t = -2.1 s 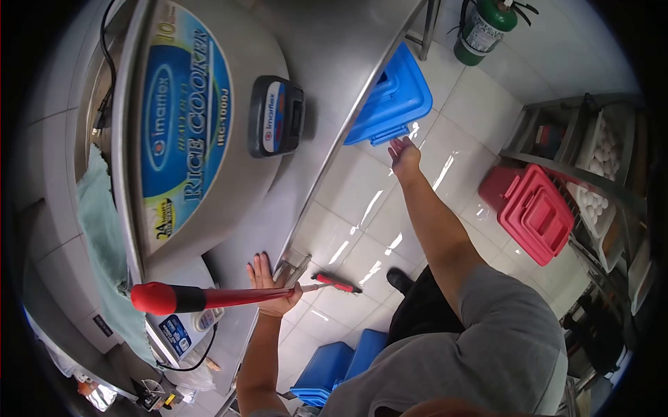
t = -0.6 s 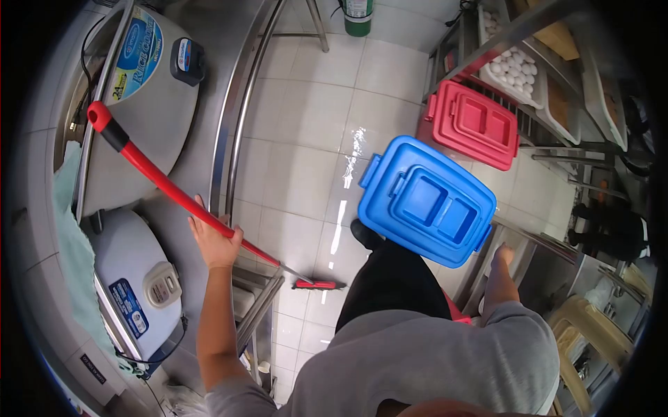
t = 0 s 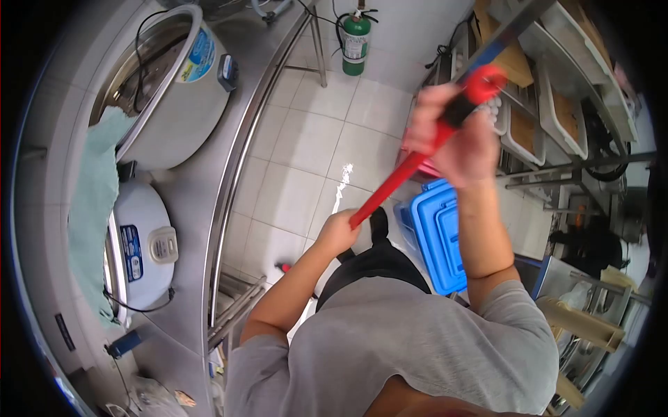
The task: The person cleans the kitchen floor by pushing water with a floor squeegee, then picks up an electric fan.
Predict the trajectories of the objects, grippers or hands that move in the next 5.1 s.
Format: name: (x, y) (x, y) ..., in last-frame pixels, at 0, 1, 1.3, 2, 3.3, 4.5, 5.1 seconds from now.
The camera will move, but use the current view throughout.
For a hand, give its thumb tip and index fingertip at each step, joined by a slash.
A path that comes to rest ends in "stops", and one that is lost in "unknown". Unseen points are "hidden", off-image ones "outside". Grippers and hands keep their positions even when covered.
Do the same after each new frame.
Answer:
red-handled floor squeegee: (376, 200) (410, 73) (338, 74) (333, 85) (300, 130) (254, 237) (298, 185)
left hand: (359, 222)/(365, 213) (403, 78)/(397, 88) (336, 80)/(327, 74) (328, 88)/(323, 94) (304, 135)/(301, 142) (323, 216)/(317, 218) (321, 167)/(315, 173)
right hand: (480, 109)/(436, 91) (605, 67)/(590, 67) (366, 84)/(374, 82) (378, 76)/(385, 73) (365, 127)/(372, 119) (434, 365)/(491, 311) (327, 245)/(336, 238)

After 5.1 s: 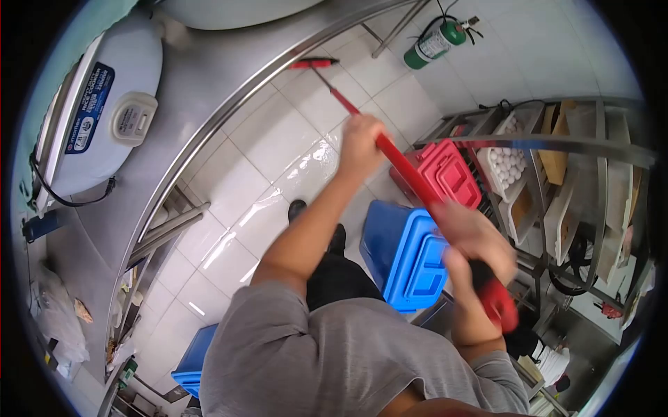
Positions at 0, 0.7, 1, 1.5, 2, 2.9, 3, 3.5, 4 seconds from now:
red-handled floor squeegee: (384, 144) (483, 283) (386, 318) (388, 298) (192, 373) (136, 374) (121, 379) (117, 367) (100, 373)
left hand: (389, 136)/(380, 137) (477, 243)/(470, 239) (380, 278)/(374, 278) (427, 219)/(418, 212) (207, 332)/(205, 330) (143, 346)/(144, 349) (129, 349)/(132, 353) (128, 343)/(131, 345) (110, 342)/(112, 340)

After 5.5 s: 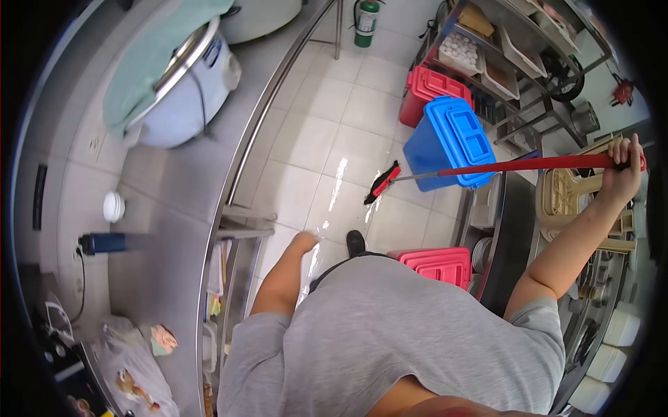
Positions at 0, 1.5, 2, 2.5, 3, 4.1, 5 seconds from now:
red-handled floor squeegee: (496, 167) outside (439, 14) (357, 13) (368, 3) (356, 28) (391, 40)
left hand: (319, 242)/(312, 241) (441, 5)/(435, 11) (433, 43)/(428, 47) (353, 23)/(347, 23) (399, 3)/(394, 3) (356, 54)/(354, 57) (386, 55)/(380, 60)
right hand: (633, 139)/(628, 147) outside outside (379, 14)/(382, 11) outside outside (443, 27)/(444, 22)

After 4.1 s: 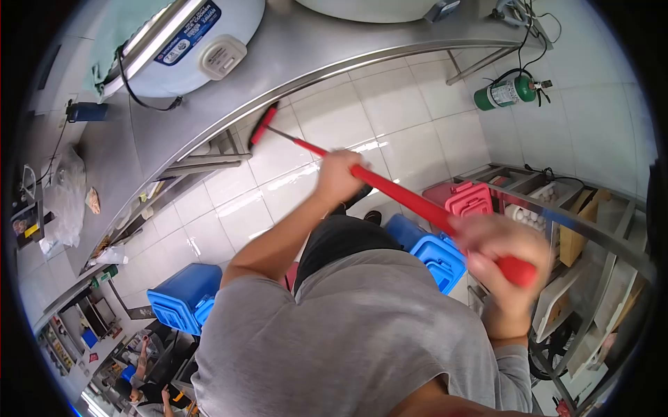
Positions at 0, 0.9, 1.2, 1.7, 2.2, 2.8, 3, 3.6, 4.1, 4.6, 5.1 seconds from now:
red-handled floor squeegee: (363, 174) (379, 242) (336, 301) (335, 293) (247, 210) (385, 103) (439, 69) (444, 45) (446, 47) (452, 44) (451, 42)
left hand: (368, 169)/(358, 171) (393, 211)/(373, 212) (413, 319)/(391, 310) (390, 266)/(384, 261) (243, 224)/(238, 223) (373, 136)/(370, 131) (424, 97)/(429, 85) (438, 59)/(441, 50) (432, 58)/(444, 49) (433, 53)/(450, 42) (432, 57)/(441, 43)
right hand: (468, 263)/(482, 261) (413, 343)/(418, 350) outside outside (338, 291)/(352, 258) (527, 193)/(534, 179) (572, 73)/(579, 65) unknown

